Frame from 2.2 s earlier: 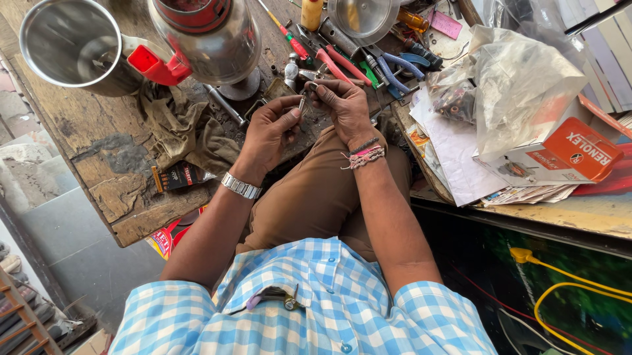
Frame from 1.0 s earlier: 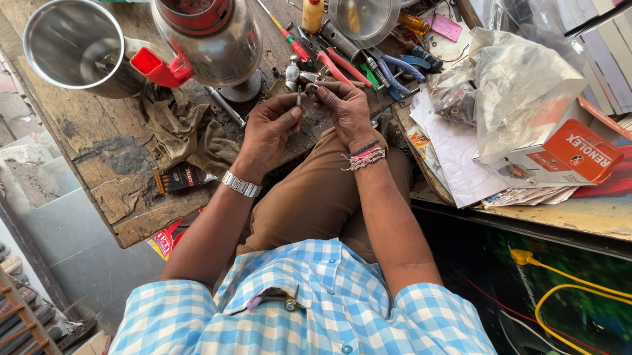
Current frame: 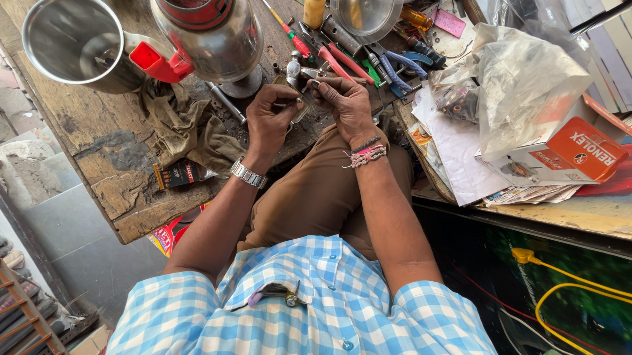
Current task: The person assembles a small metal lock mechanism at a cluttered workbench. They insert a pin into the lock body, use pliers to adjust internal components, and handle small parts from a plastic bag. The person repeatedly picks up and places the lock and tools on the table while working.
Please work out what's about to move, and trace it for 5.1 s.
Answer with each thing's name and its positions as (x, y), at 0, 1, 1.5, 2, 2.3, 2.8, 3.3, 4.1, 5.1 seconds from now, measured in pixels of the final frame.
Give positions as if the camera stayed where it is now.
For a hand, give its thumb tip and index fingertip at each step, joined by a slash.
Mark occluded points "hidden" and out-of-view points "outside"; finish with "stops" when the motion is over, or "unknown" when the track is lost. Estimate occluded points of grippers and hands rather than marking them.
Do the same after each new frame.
small metal shaft pin: (300, 97) (333, 80) (355, 78) (372, 65) (324, 48) (334, 48) (325, 52) (325, 55) (325, 62)
small metal washer: (313, 84) (339, 75) (358, 75) (375, 63) (328, 46) (338, 46) (328, 53) (328, 55) (328, 63)
left hand: (303, 103)/(295, 95) (330, 83)/(325, 79) (352, 81)/(349, 79) (366, 65)/(365, 69) (315, 48)/(316, 53) (328, 39)/(330, 57) (322, 52)/(322, 46) (319, 60)/(327, 59) (327, 65)/(325, 56)
right hand: (325, 84)/(319, 77) (348, 75)/(340, 67) (366, 80)/(361, 69) (378, 70)/(378, 61) (334, 55)/(329, 44) (342, 54)/(342, 42) (333, 57)/(331, 48) (334, 57)/(331, 48) (333, 68)/(328, 61)

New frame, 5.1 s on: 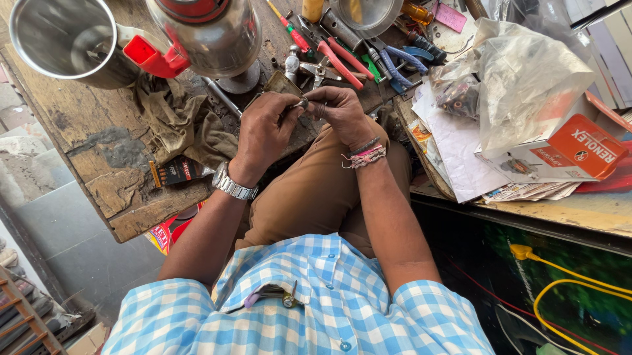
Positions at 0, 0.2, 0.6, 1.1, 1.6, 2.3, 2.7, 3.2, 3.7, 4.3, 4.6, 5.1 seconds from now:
small metal shaft pin: (299, 104) (299, 103) (295, 100) (296, 95) (296, 94) (296, 98) (292, 97) (292, 105) (270, 123) (255, 131) (247, 124) (247, 122)
small metal washer: (304, 102) (305, 102) (301, 98) (305, 92) (305, 92) (305, 96) (299, 93) (296, 102) (310, 76) (330, 76) (315, 100) (286, 195)
left hand: (300, 111)/(298, 101) (297, 111)/(294, 101) (289, 107)/(290, 94) (290, 104)/(286, 92) (287, 99)/(287, 97) (283, 97)/(287, 110) (283, 100)/(285, 107) (292, 109)/(292, 102) (287, 116)/(282, 108) (256, 137)/(251, 133) (248, 130)/(244, 127) (248, 130)/(245, 127)
right hand: (309, 107)/(304, 99) (310, 106)/(307, 96) (308, 102)/(304, 90) (313, 93)/(309, 87) (313, 92)/(308, 88) (313, 96)/(309, 93) (308, 103)/(304, 88) (301, 110)/(298, 96) (316, 82)/(315, 71) (337, 77)/(335, 74) (316, 104)/(317, 97) (291, 196)/(287, 189)

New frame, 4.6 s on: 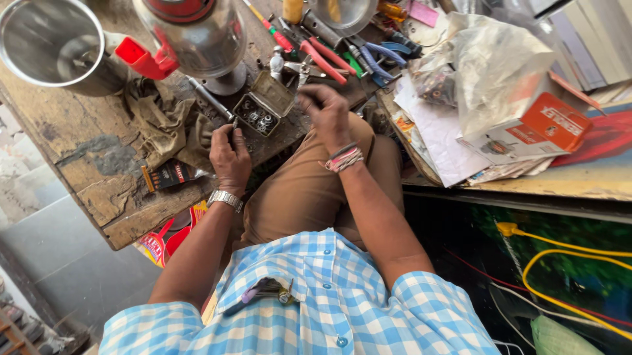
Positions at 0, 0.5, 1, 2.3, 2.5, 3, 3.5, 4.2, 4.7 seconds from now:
small metal shaft pin: (235, 123) (235, 122) (235, 125) (235, 131) (237, 132) (268, 99) (297, 55) (290, 56) (287, 55)
small metal washer: (299, 95) (280, 189) (287, 148) (328, 83) (311, 37) (294, 57) (305, 37) (295, 45) (289, 47)
left hand: (237, 129)/(232, 126) (237, 129)/(233, 127) (238, 132)/(233, 128) (237, 137)/(232, 133) (239, 138)/(234, 134) (268, 108)/(263, 101) (296, 66)/(296, 59) (292, 66)/(291, 60) (288, 62)/(289, 60)
right hand: (301, 98)/(301, 91) (284, 189)/(280, 182) (290, 149)/(288, 139) (333, 83)/(333, 74) (315, 44)/(313, 33) (302, 63)/(301, 53) (317, 41)/(314, 36) (305, 52)/(302, 43) (297, 57)/(296, 48)

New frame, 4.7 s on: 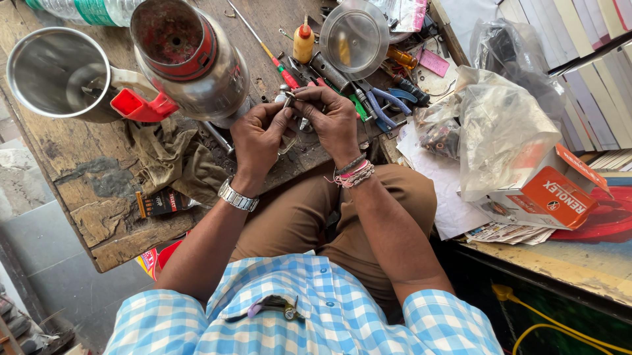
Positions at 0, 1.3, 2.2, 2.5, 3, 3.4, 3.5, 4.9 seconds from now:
small metal shaft pin: (287, 103) (294, 116) (299, 122) (299, 123) (290, 133) (293, 132) stops
small metal washer: (290, 95) (298, 110) (302, 118) (302, 118) (296, 131) stops
left hand: (287, 110)/(289, 107) (291, 120)/(295, 117) (296, 127)/(297, 120) (292, 127)/(296, 123) (287, 136)/(292, 137) (296, 140)/(299, 131) stops
right hand: (297, 105)/(297, 96) (307, 114)/(303, 103) (308, 125)/(306, 110) (305, 123)/(305, 106) (303, 136)/(302, 129) (307, 133)/(306, 123) (322, 110)/(323, 98) (392, 75)/(396, 65)

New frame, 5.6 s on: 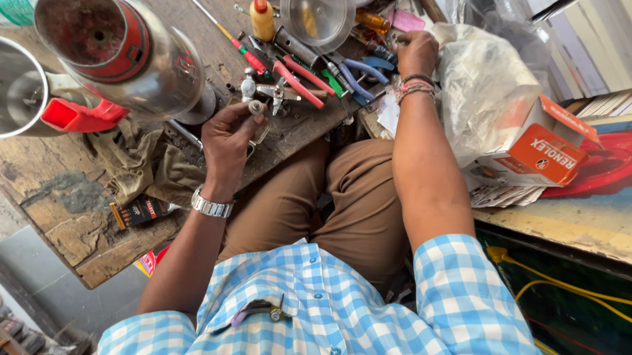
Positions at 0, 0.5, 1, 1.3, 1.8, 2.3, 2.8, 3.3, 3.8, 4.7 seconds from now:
small metal shaft pin: (256, 108) (261, 110) (267, 109) (267, 109) (268, 109) (270, 110) (274, 108) (276, 111) (274, 114) (263, 134)
small metal washer: (256, 106) (262, 108) (270, 107) hidden hidden hidden hidden hidden hidden hidden
left hand: (259, 116)/(258, 105) (265, 119)/(267, 111) (273, 118)/(273, 107) (276, 116)/(276, 106) (275, 116)/(276, 105) (277, 119)/(276, 105) (279, 120)/(279, 108) (281, 120)/(283, 106) (280, 122)/(281, 110) (262, 144)/(260, 133)
right hand: (391, 39)/(398, 29) (393, 15)/(395, 18) (279, 109)/(277, 96) (280, 110)/(274, 101) (281, 114)/(277, 104) (282, 117)/(277, 103) (285, 117)/(281, 102) (287, 115)/(282, 101) (285, 115)/(283, 102) (339, 85)/(337, 77)

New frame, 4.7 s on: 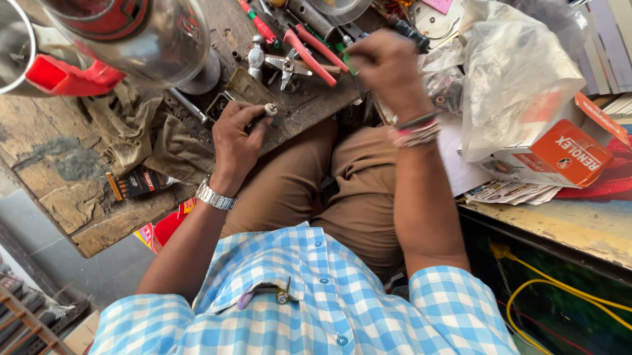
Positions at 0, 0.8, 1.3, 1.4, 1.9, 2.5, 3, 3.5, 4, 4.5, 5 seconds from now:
small metal shaft pin: (270, 109) (289, 109) stops
small hinged parts box: (240, 93) (240, 93) (240, 93) (220, 113) (231, 118) (226, 107) (217, 103) (217, 103) hidden hidden hidden
metal mixer blade: (287, 67) (287, 67) (287, 67) (287, 67) (287, 67) (287, 67) (284, 61) (265, 74) (245, 87) (245, 89) (251, 81)
left hand: (268, 120)/(266, 108) (225, 115)/(219, 105) (227, 126)/(205, 102) (236, 135)/(207, 98) (224, 106)/(210, 89) (263, 113)/(253, 123) (268, 109)/(250, 76) (253, 91)/(252, 85) (222, 71)/(240, 65) (231, 80)/(238, 72) (241, 100)/(245, 61)
right hand: (355, 60)/(353, 51) (301, 99)/(299, 97) (291, 94)/(288, 85) (283, 100)/(278, 86) (323, 48)/(319, 41) (330, 53)/(334, 41) (296, 76)/(297, 59) (274, 69)/(276, 62) (294, 43)/(304, 35) (306, 70)/(324, 44) (303, 58)/(311, 47)

